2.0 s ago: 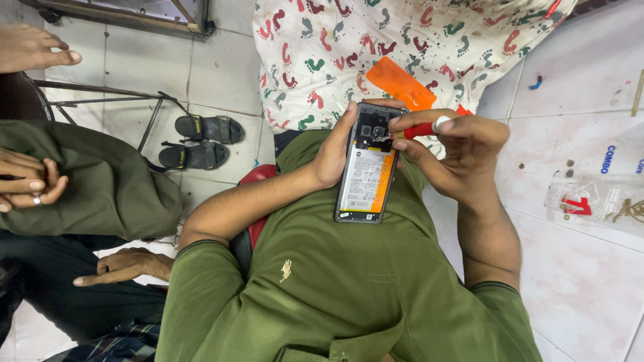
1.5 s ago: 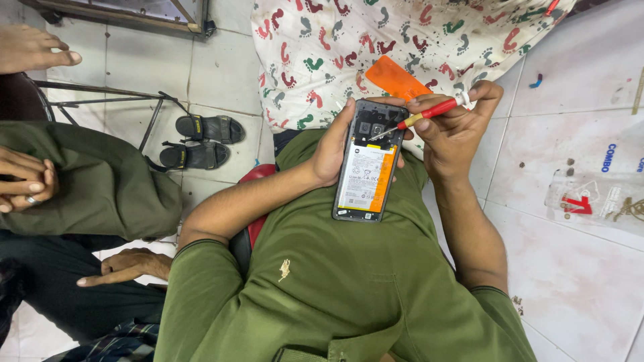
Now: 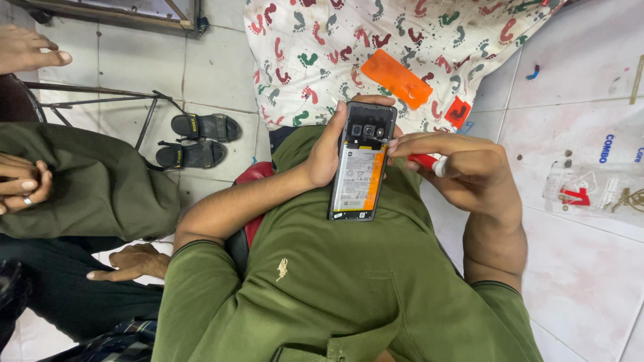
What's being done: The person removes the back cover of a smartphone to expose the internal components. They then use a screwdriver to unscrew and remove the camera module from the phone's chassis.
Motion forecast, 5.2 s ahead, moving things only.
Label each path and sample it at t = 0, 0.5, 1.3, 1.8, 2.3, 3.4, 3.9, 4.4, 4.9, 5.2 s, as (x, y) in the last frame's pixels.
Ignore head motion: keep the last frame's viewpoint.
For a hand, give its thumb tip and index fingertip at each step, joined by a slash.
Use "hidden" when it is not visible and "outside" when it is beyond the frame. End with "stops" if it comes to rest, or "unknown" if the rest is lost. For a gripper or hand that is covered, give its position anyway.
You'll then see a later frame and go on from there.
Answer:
red and yellow screwdriver: (419, 159) (419, 144) (428, 146) (422, 144) (415, 161) (424, 146) (432, 112) (445, 131) (424, 154) (425, 150)
right hand: (410, 170)/(461, 171) (419, 164)/(466, 148) (409, 151)/(466, 150) (410, 156)/(463, 145) (408, 166)/(449, 158) (422, 148)/(471, 136) (441, 113)/(478, 86) (438, 135)/(500, 132) (414, 159)/(464, 157) (404, 152)/(454, 153)

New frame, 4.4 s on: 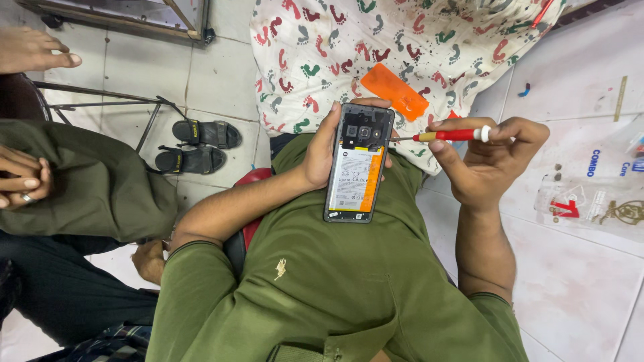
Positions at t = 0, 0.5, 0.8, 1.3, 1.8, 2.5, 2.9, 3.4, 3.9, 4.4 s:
red and yellow screwdriver: (442, 136) (421, 157) (422, 152) (418, 158) (431, 138) (444, 109) (428, 111) (443, 123) (424, 139) (438, 129)
right hand: (435, 140)/(494, 138) (411, 161)/(459, 159) (401, 155)/(450, 156) (412, 169)/(450, 173) (417, 136)/(477, 123) (443, 117)/(491, 85) (438, 110)/(467, 79) (431, 127)/(492, 125) (436, 155)/(464, 155) (428, 143)/(488, 134)

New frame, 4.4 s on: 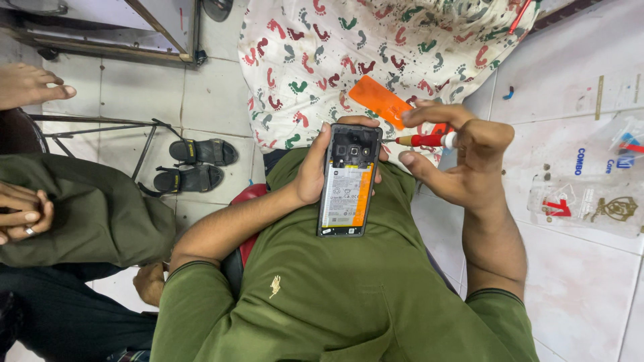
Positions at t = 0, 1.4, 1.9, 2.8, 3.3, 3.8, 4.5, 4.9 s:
red and yellow screwdriver: (419, 141) (433, 116) (426, 102) (418, 123) (410, 132) (406, 138) (412, 121) (406, 141)
right hand: (410, 155)/(466, 143) (435, 122)/(480, 99) (433, 102)/(472, 75) (405, 132)/(457, 106) (393, 141)/(444, 119) (401, 147)/(436, 140) (401, 147)/(455, 121) (403, 153)/(438, 139)

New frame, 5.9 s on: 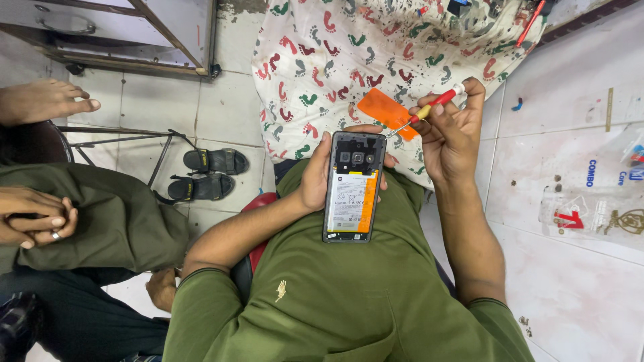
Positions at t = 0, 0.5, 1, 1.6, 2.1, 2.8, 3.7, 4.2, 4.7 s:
opened smartphone with exposed battery: (354, 187) (362, 156) (337, 135) (330, 132) (333, 136) stops
red and yellow screwdriver: (427, 111) (410, 172) (375, 180) (356, 201) (358, 198) (354, 200) (360, 202) (364, 192) (354, 192)
left hand: (325, 129)/(380, 127) (331, 125)/(387, 137) (300, 114)/(358, 112) (294, 116)/(345, 109) (297, 114)/(350, 111) (299, 115)/(349, 113) (300, 114)/(350, 111) stops
right hand: (438, 106)/(463, 85) (413, 172)/(466, 164) (370, 186)/(415, 172) (344, 207)/(389, 210) (352, 206)/(386, 200) (360, 210)/(378, 196) (357, 205)/(385, 201) (357, 196)/(387, 190) (349, 211)/(383, 193)

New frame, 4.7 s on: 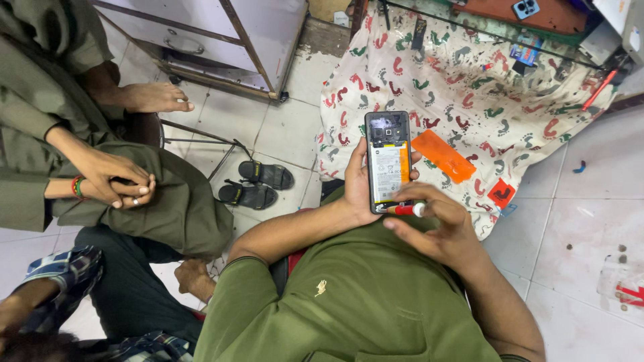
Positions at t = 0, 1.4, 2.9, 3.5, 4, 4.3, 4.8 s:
opened smartphone with exposed battery: (388, 162) (375, 149) (380, 155) (380, 157) (386, 167) (389, 173) (390, 164)
red and yellow screwdriver: (401, 210) (429, 191) (403, 216) (399, 224) (407, 218) (409, 225) (414, 204)
left hand: (361, 138)/(408, 143) (344, 131)/(397, 127) (348, 137)/(403, 140) (349, 137)/(405, 139) (357, 141)/(410, 145) (362, 145)/(413, 153) (361, 142)/(414, 147)
right hand: (392, 228)/(428, 215) (425, 192)/(468, 190) (393, 223)/(436, 229) (408, 243)/(433, 246) (393, 224)/(424, 221) (398, 228)/(435, 230) (403, 219)/(434, 211)

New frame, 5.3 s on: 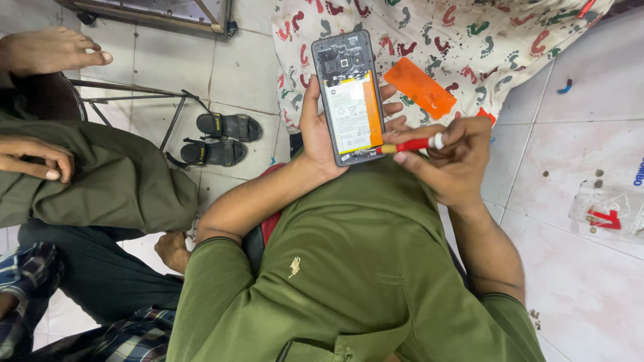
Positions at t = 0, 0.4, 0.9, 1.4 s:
opened smartphone with exposed battery: (348, 99) (344, 96) (336, 93) (335, 90)
red and yellow screwdriver: (401, 147) (411, 134) (391, 153) (374, 169)
left hand: (309, 79)/(379, 78) (304, 76)/(368, 69) (297, 76)/(357, 68) (295, 79)/(355, 72)
right hand: (404, 154)/(449, 138) (412, 137)/(453, 119) (386, 154)/(433, 152) (362, 174)/(403, 186)

